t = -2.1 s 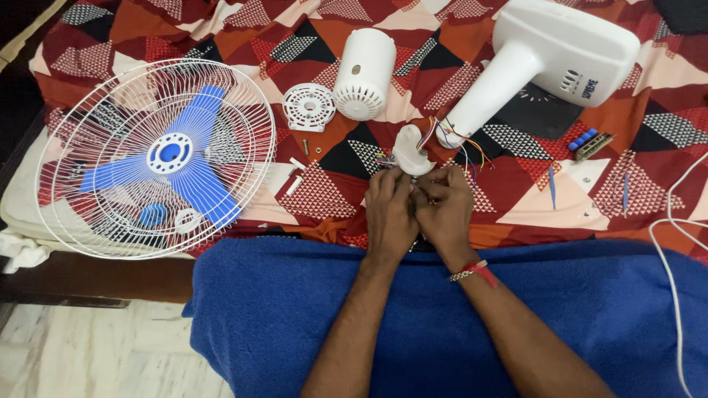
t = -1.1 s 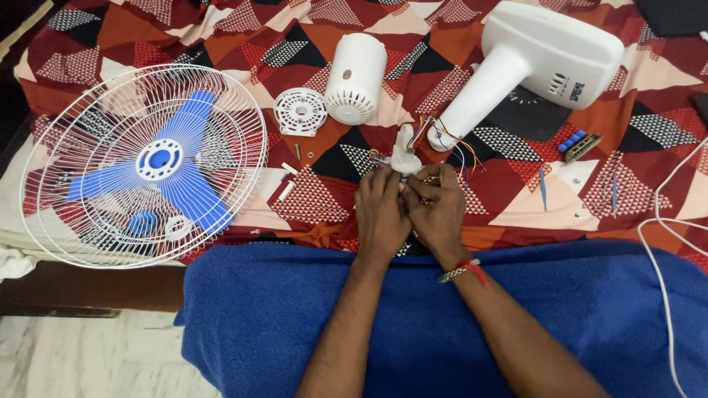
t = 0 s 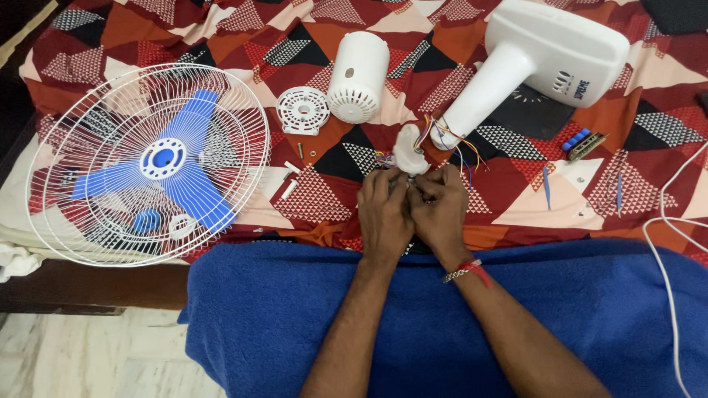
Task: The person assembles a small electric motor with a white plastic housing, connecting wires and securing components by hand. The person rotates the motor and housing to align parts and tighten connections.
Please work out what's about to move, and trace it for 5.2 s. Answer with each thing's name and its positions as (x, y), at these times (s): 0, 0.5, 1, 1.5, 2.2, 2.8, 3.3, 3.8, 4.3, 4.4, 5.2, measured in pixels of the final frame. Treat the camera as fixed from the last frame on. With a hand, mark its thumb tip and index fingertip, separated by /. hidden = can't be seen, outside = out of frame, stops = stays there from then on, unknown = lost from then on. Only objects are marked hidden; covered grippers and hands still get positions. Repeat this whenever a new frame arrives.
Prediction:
fan motor with white plastic housing and wires: (409, 172) (411, 175) (411, 177) (409, 175) (406, 183) (397, 180) (403, 183) (401, 182) (413, 181) stops
left hand: (405, 198)/(405, 173) (408, 198)/(408, 175) (406, 202)/(406, 176) (408, 197)/(403, 175) (412, 202)/(397, 174) (417, 203)/(382, 169) (420, 200)/(379, 176) (418, 195)/(380, 159) (414, 194)/(411, 167) stops
right hand: (411, 187)/(415, 178) (413, 189)/(419, 180) (412, 190)/(421, 182) (409, 190)/(414, 180) (418, 185)/(420, 180) (408, 187)/(418, 182) (415, 187)/(428, 192) (413, 186)/(433, 189) (412, 187)/(432, 189) (409, 187)/(429, 187) (412, 187)/(423, 190)

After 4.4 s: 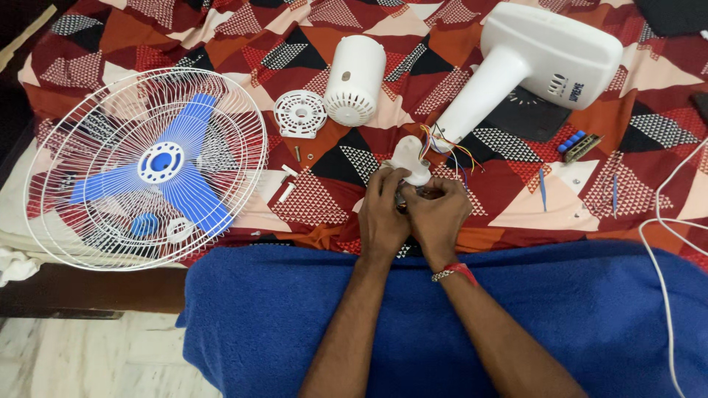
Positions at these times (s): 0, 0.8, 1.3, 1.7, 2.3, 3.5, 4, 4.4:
left hand: (411, 193)/(406, 171) (412, 198)/(406, 171) (408, 197)/(407, 172) (407, 195)/(407, 171) (409, 196)/(401, 177) (410, 196)/(392, 187) stops
right hand: (406, 188)/(426, 188) (408, 188)/(420, 191) (409, 188)/(424, 195) (411, 188)/(425, 196) (414, 188)/(417, 173) (410, 183)/(416, 179) (406, 181)/(419, 183) (408, 186)/(419, 186)

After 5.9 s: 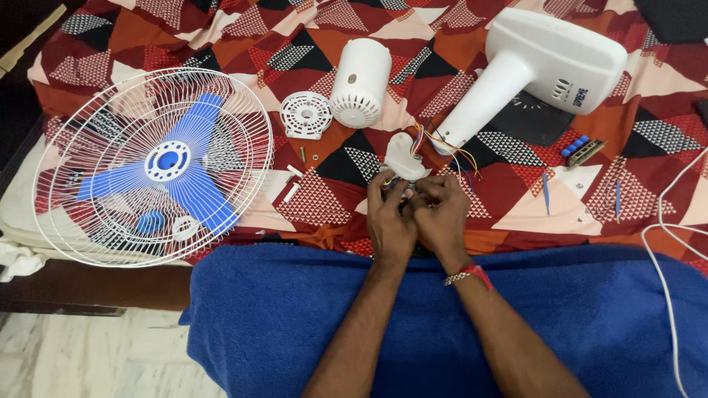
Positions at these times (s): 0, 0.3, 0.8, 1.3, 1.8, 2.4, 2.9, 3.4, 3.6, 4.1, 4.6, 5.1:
fan motor with white plastic housing and wires: (404, 178) (404, 179) (402, 177) (402, 178) (400, 187) (396, 187) (394, 190) (392, 188) (392, 188) (401, 188) (402, 192) (406, 201)
left hand: (410, 195)/(406, 181) (409, 197)/(407, 181) (406, 195)/(403, 180) (408, 195)/(405, 180) (420, 203)/(403, 186) (415, 203)/(397, 190) (412, 203)/(395, 185) (407, 203)/(391, 177) (409, 204)/(394, 177) (415, 203)/(401, 180) (423, 214)/(395, 195) (373, 197)/(369, 194)
right hand: (411, 193)/(416, 185) (410, 196)/(412, 185) (410, 191)/(412, 184) (410, 195)/(412, 187) (417, 187)/(412, 181) (412, 187)/(408, 178) (412, 185)/(403, 179) (407, 188)/(401, 183) (407, 191)/(402, 183) (412, 191)/(416, 187) (416, 194)/(428, 171) (420, 184)/(442, 175)

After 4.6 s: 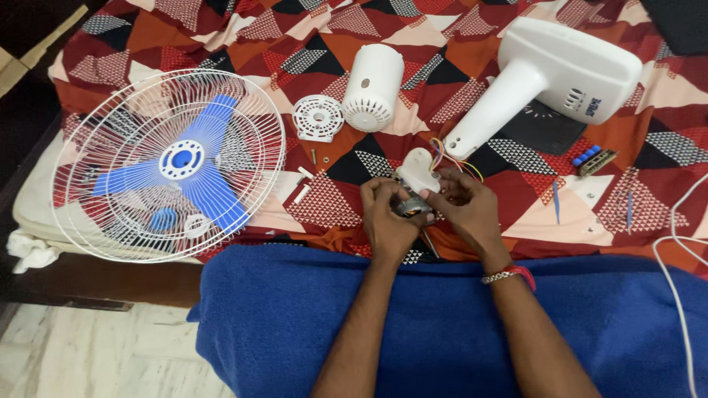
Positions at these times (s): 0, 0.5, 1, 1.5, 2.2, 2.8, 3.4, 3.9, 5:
fan motor with white plastic housing and wires: (413, 193) (415, 203) (414, 200) (415, 198) (413, 190) (455, 182) (434, 184) (421, 207) (416, 205)
left hand: (433, 216)/(405, 196) (382, 198)/(378, 195) (392, 201)/(391, 195) (390, 194)/(380, 188) (413, 198)/(393, 177) (377, 256)/(395, 238) (407, 238)/(389, 206) (422, 244)/(394, 173) (407, 225)/(394, 189)
right hand: (426, 196)/(439, 174) (431, 187)/(452, 178) (401, 201)/(415, 197) (405, 203)/(422, 189) (414, 216)/(428, 175) (484, 174)/(467, 162) (446, 192)/(457, 160) (429, 235)/(428, 186) (426, 206)/(420, 186)

